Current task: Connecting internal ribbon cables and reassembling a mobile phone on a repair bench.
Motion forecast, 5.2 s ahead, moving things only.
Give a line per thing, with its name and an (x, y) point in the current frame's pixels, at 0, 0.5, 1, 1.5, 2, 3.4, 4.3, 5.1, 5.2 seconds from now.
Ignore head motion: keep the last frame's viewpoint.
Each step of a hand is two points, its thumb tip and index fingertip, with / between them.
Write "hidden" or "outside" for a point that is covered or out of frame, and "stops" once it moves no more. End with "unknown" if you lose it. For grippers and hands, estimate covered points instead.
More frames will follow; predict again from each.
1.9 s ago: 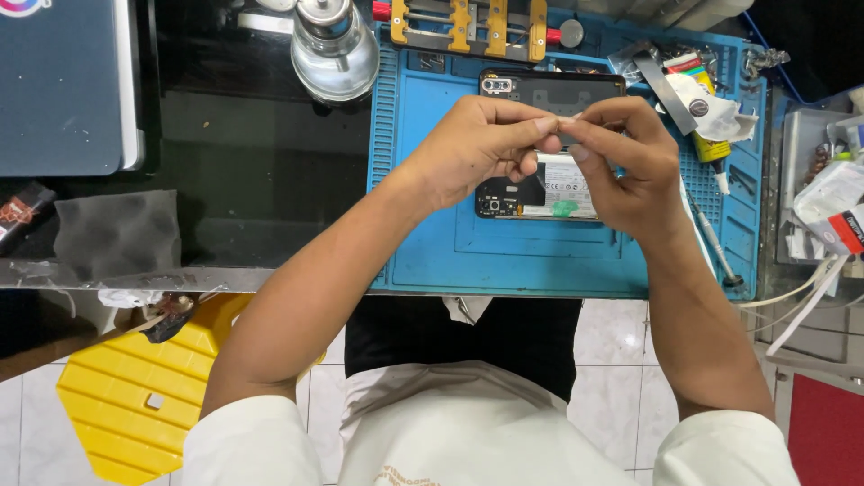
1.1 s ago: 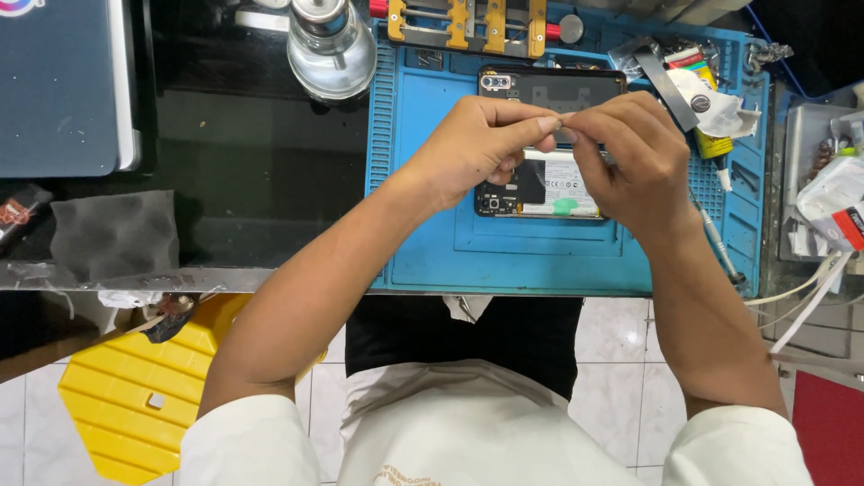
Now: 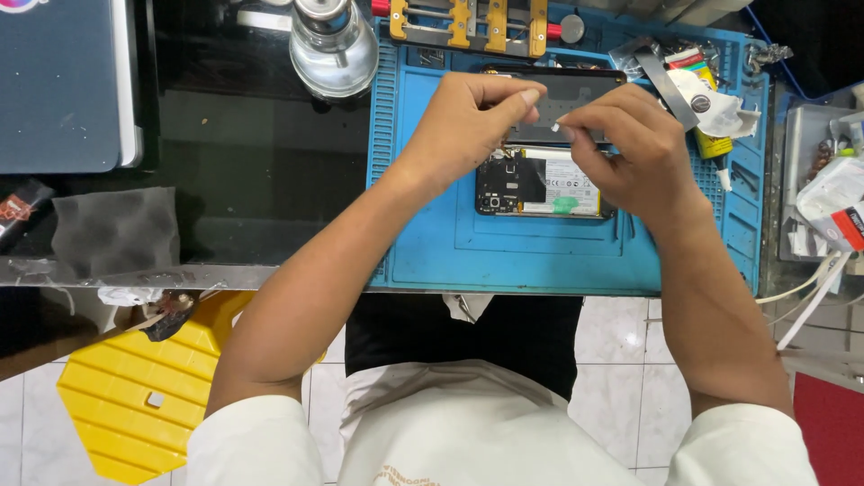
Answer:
tiny silver connector bracket: (555, 127) (516, 147) stops
left hand: (534, 95)/(551, 102) (486, 81)/(487, 71) (487, 76)/(492, 73) (490, 74)/(496, 69) (496, 76)/(502, 72) (494, 81)/(499, 71) (492, 112)/(492, 111) stops
right hand: (569, 122)/(568, 123) (529, 146)/(525, 143) (523, 149)/(529, 151) (523, 141)/(529, 150) (522, 141)/(529, 150) (559, 136)/(529, 149) (549, 141)/(531, 150) stops

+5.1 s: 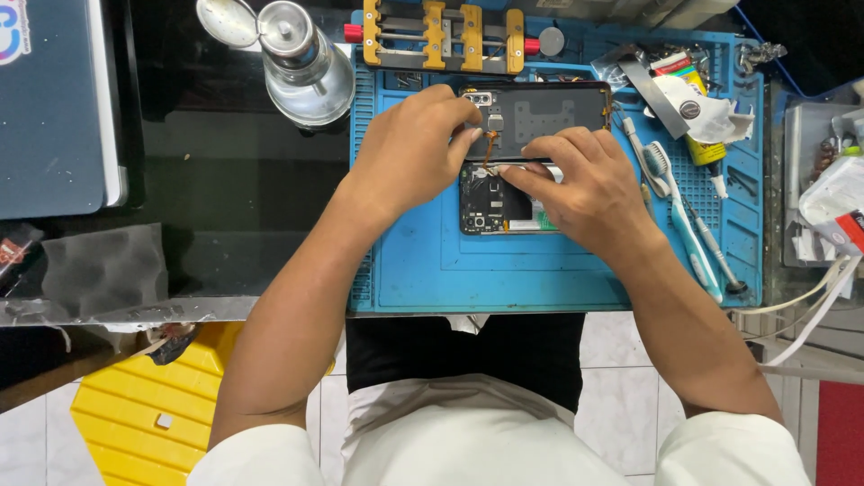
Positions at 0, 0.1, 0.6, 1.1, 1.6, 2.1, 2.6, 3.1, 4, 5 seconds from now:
left hand: (472, 133)/(471, 129) (472, 132)/(473, 128) (472, 131)/(473, 125) (471, 131)/(473, 124) (472, 130)/(471, 124) (471, 130)/(472, 125) (472, 130)/(469, 127) (473, 130)/(472, 125) (472, 130)/(472, 125) (472, 143)/(468, 96)
right hand: (533, 155)/(509, 171) (532, 156)/(508, 170) (535, 158)/(504, 168) (545, 154)/(507, 161) (546, 161)/(504, 169) (549, 156)/(508, 169) (541, 155)/(506, 171) (542, 160)/(506, 171) (535, 155)/(511, 172) (506, 175)/(506, 166)

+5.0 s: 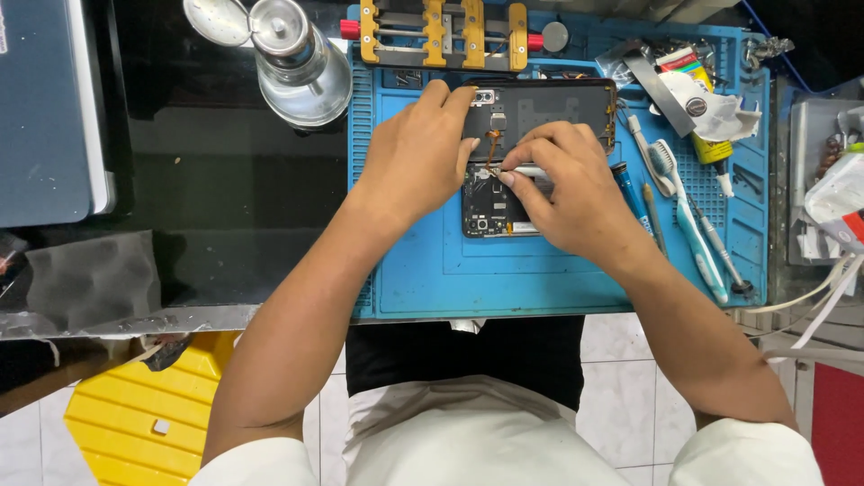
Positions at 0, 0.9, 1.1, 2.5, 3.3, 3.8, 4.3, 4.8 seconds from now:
left hand: (472, 143)/(467, 95) (482, 147)/(475, 76) (481, 147)/(479, 77) (481, 146)/(479, 78) (479, 147)/(478, 79) (481, 146)/(478, 79) (482, 150)/(478, 69) (481, 151)/(488, 64)
right hand: (508, 176)/(507, 167) (508, 169)/(506, 163) (508, 167)/(507, 162) (556, 167)/(519, 164) (549, 172)/(509, 168) (561, 183)/(511, 167) (544, 178)/(516, 156) (543, 177)/(520, 158)

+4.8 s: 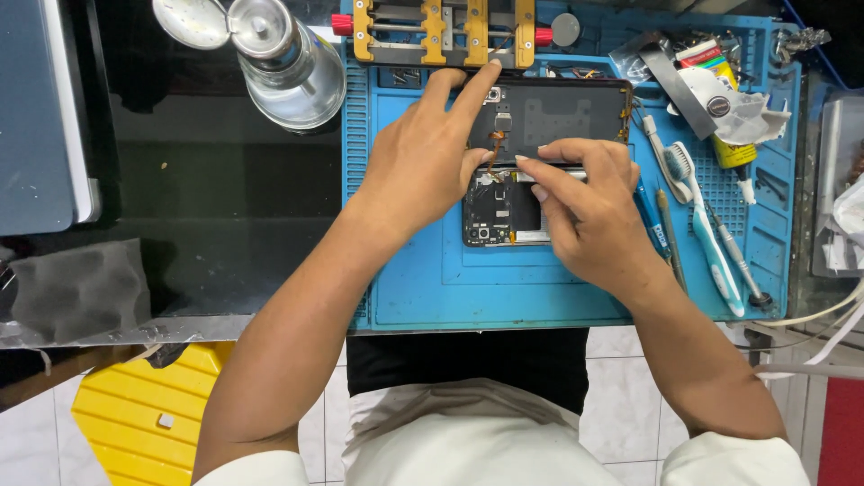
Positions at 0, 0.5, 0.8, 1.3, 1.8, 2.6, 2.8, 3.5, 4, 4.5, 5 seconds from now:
black and red phone back cover: (549, 120) (559, 123) (565, 135) stops
left hand: (484, 155)/(491, 63) (481, 147)/(497, 55) (481, 151)/(507, 111) (484, 152)/(508, 129) stops
right hand: (549, 185)/(525, 164) (556, 189)/(519, 174) (556, 189)/(518, 174) (550, 186)/(511, 173) (550, 184)/(509, 175) (556, 180)/(507, 176) (541, 175)/(507, 178) (560, 179)/(500, 178) (558, 175)/(502, 176) (551, 170)/(512, 183) (540, 166)/(514, 184)

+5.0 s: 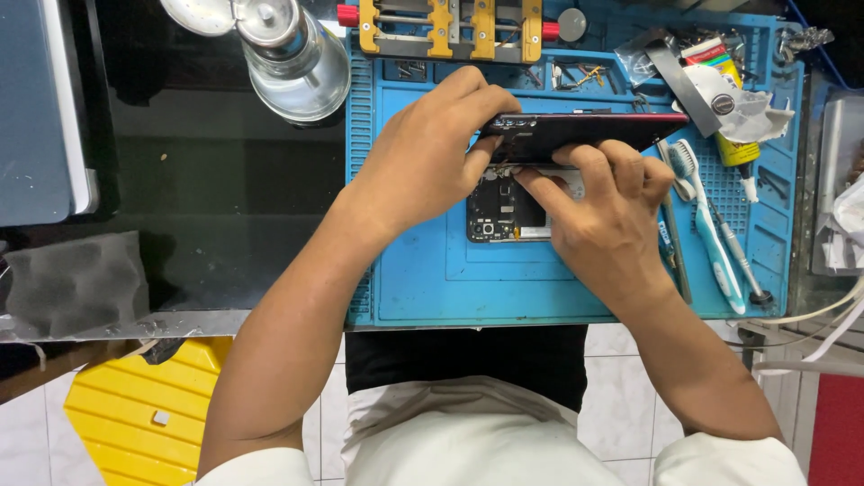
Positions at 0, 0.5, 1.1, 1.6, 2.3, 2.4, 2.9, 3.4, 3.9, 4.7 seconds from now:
left hand: (487, 142)/(512, 121) (490, 141)/(511, 123) (487, 140)/(511, 119) (489, 142)/(511, 121) (490, 142)/(513, 120) (491, 141)/(513, 119) (488, 138)/(512, 117) (488, 133)/(513, 98) stops
right hand: (547, 161)/(520, 179) (564, 171)/(519, 179) (550, 167)/(510, 176) (546, 166)/(523, 179) (577, 171)/(508, 172) (576, 172)/(508, 172) (545, 188)/(531, 175) (533, 185)/(521, 169) (520, 177)/(520, 169) (524, 172)/(526, 164)

